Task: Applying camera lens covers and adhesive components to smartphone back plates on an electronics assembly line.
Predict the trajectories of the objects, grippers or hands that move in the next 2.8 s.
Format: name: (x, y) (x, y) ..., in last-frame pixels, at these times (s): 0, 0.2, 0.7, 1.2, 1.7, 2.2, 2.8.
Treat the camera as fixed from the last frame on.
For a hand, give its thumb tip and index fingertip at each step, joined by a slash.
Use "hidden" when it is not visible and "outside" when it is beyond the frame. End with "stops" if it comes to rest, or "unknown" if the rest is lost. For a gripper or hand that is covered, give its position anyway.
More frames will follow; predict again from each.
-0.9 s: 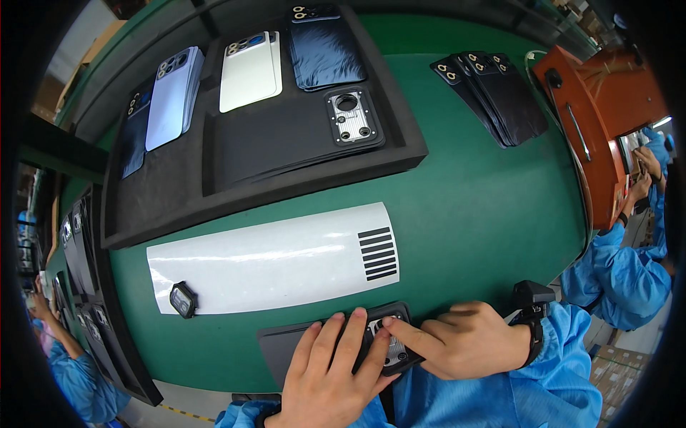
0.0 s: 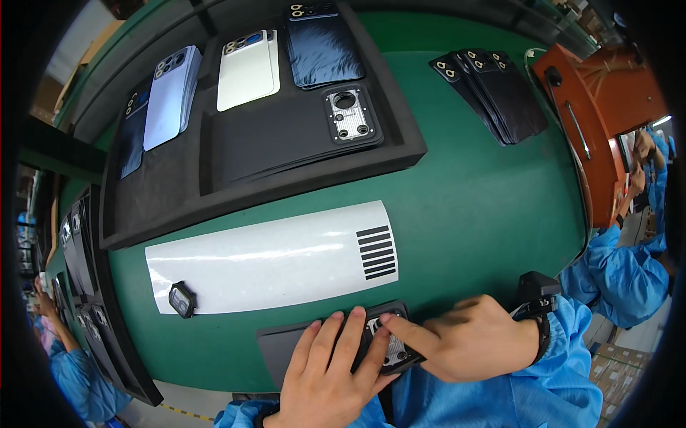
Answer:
black phone back plate with silver camera frame: (337, 346) (337, 346) (339, 349) (291, 119) (297, 129) stops
black tweezers: (413, 362) (422, 355) (478, 261) (468, 244) (492, 228) (418, 196) (415, 194)
left hand: (382, 375)/(380, 335) (382, 374)/(382, 333) (366, 385)/(377, 344) (312, 151)/(327, 91) (336, 302)/(350, 242) (356, 314)/(363, 263) (353, 315)/(365, 264)
right hand: (424, 348)/(392, 320) (432, 342)/(405, 312) (466, 258)/(437, 236) (458, 248)/(442, 225) (462, 247)/(458, 231) (400, 221)/(390, 202) (395, 218)/(392, 203)

